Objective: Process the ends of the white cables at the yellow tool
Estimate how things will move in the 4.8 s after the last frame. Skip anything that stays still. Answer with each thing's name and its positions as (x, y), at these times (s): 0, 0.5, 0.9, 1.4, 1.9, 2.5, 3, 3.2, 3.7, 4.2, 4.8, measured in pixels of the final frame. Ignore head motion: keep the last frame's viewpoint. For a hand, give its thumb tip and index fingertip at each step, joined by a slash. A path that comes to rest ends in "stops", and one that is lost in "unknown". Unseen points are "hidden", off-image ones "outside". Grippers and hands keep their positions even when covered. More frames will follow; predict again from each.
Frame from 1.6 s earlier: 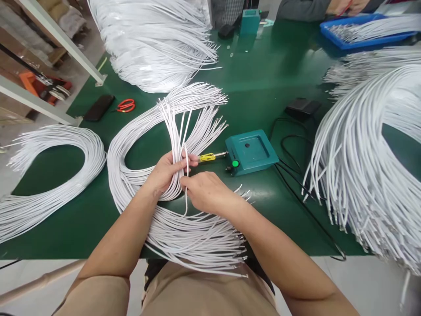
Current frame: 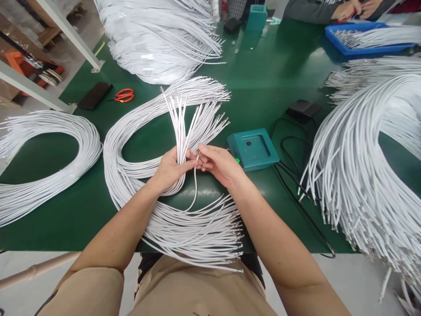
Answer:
bunch of white cables: (182, 153) (183, 152) (183, 152) (182, 152) (185, 153) (182, 153) (178, 150) (181, 149) (179, 148) (173, 147) (181, 151)
single white cable: hidden hidden hidden hidden hidden hidden hidden hidden (187, 171) (190, 179) (195, 180)
left hand: (200, 162)/(189, 158) (199, 160)/(196, 143) (197, 159)/(197, 147) (198, 159)/(196, 147) (200, 161)/(196, 151) (198, 160)/(193, 148) (192, 153)/(192, 148) (193, 157)/(192, 147) (193, 157)/(191, 152) (190, 153)/(181, 149) (198, 159)/(190, 153)
right hand: (199, 143)/(199, 157) (198, 146)/(198, 154) (195, 152)/(195, 154) (214, 150)/(211, 151) (218, 152)/(213, 153) (227, 140)/(229, 130) (183, 202)/(186, 201) (191, 171)/(192, 178) (194, 152)/(196, 158) (189, 159)/(191, 165) (197, 146)/(197, 155)

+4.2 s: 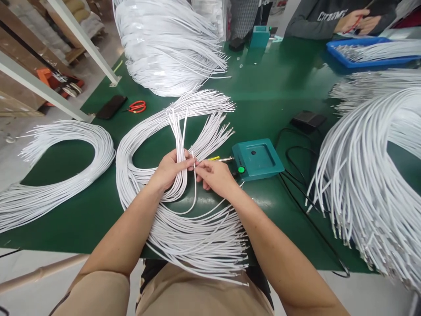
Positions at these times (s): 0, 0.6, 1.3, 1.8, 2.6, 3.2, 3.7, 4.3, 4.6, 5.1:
bunch of white cables: (181, 155) (188, 159) (191, 162) (189, 161) (191, 162) (188, 161) (191, 162) (192, 162) (186, 159) (187, 157)
single white cable: (195, 186) (200, 188) (203, 191) (202, 189) (200, 189) (199, 191) (201, 192) (202, 193) (200, 191) hidden
left hand: (196, 162)/(188, 157) (204, 167)/(196, 162) (206, 171)/(198, 165) (205, 169)/(198, 163) (203, 169)/(204, 156) (202, 168)/(201, 156) (204, 171)/(202, 160) (204, 173)/(202, 162) (199, 168)/(197, 153) (198, 163)/(197, 158)
right hand: (196, 167)/(197, 173) (203, 156)/(203, 163) (203, 153)/(204, 165) (204, 150)/(208, 166) (205, 161)/(208, 166) (208, 161)/(206, 160) (224, 160)/(217, 164) (234, 150)/(235, 138) (198, 168)/(198, 169) (188, 191)/(195, 198)

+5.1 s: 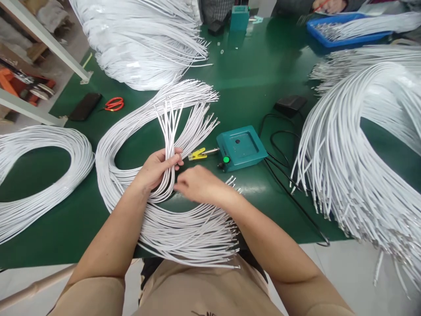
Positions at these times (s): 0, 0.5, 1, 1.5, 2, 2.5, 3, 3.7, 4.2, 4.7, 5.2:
single white cable: hidden (179, 179) (183, 184) (183, 185) (184, 186) (182, 183) (185, 185) (188, 185) (187, 184) (183, 204) hidden
left hand: (181, 157)/(181, 152) (178, 152)/(180, 155) (187, 164)/(177, 157) (186, 160)/(180, 157) (189, 163)/(181, 160) (184, 158)/(178, 150) (186, 161)/(186, 150) (190, 162)/(188, 153) (191, 162)/(187, 154) (183, 160)/(182, 149) (180, 152)/(183, 151)
right hand: (174, 186)/(182, 192) (182, 156)/(187, 169) (180, 155)/(186, 155) (184, 151)/(188, 156) (183, 147)/(188, 158) (184, 146)/(186, 153) (188, 154)/(188, 155) (204, 152)/(202, 156) (217, 140)/(218, 127) (170, 184)/(176, 187) (173, 207)/(180, 206)

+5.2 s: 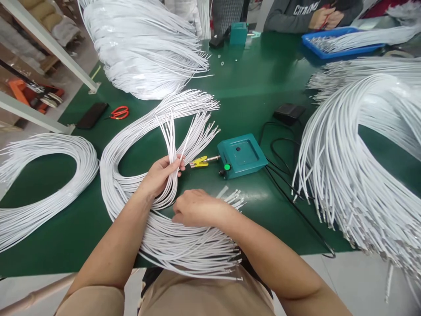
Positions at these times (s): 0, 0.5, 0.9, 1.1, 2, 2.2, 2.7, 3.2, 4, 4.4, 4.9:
single white cable: hidden (182, 189) (186, 191) (187, 190) (188, 191) (186, 190) (185, 190) (187, 191) stops
left hand: (182, 160)/(185, 159) (180, 161)/(179, 158) (188, 169)/(179, 163) stops
right hand: (174, 214)/(181, 214) (178, 175)/(183, 183) (181, 162)/(187, 162) (181, 162)/(186, 165) (185, 154)/(189, 166) (185, 156)/(187, 163) (185, 159)/(182, 159) (189, 159)/(188, 160) (205, 161)/(202, 162) (205, 160)/(204, 163) (217, 146)/(217, 134)

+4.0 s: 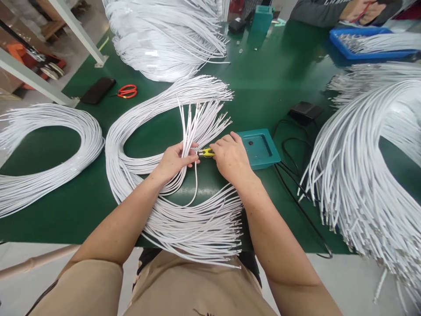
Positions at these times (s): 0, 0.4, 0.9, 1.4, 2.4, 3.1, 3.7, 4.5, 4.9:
bunch of white cables: (185, 149) (188, 151) (185, 149) (182, 146) (177, 144) (183, 148) (185, 150) stops
single white cable: hidden hidden hidden (193, 162) (189, 176) (193, 179) stops
left hand: (200, 157)/(198, 147) (201, 158)/(200, 150) (199, 157)/(196, 149) (196, 154)/(191, 143) (194, 152)/(185, 147) (198, 158)/(189, 150) (201, 159)/(192, 153) (200, 157)/(199, 146) (199, 159)/(199, 146)
right hand: (216, 152)/(212, 152) (216, 151)/(214, 154) (231, 137)/(232, 125) (177, 194)/(182, 195) (194, 156)/(195, 165) (198, 148)/(201, 154) (198, 141)/(200, 154) (203, 150)/(203, 156) (202, 151)/(199, 156)

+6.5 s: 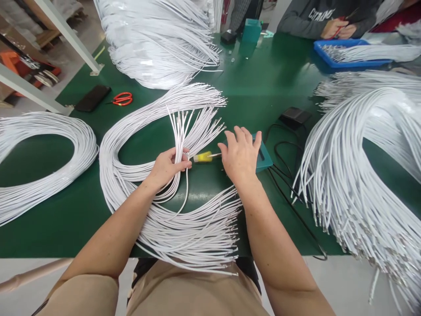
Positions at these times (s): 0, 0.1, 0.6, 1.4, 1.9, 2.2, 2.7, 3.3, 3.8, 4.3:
single white cable: hidden hidden (189, 168) (188, 189) (193, 188) stops
left hand: (193, 163)/(189, 153) (192, 161)/(188, 151) (191, 160)/(187, 149) (185, 157)/(175, 151) (192, 167)/(182, 160) (193, 162)/(187, 157) (194, 161)/(183, 160) (193, 161)/(182, 160) (193, 160)/(192, 148) (193, 161)/(193, 142)
right hand: (222, 142)/(224, 134) (210, 145)/(210, 141) (172, 199)/(177, 199) (182, 168)/(184, 175) (190, 153)/(192, 156) (192, 150)/(194, 154) (198, 146)/(194, 150) (198, 144)/(197, 155) (198, 152)/(196, 156) (195, 152)/(193, 157)

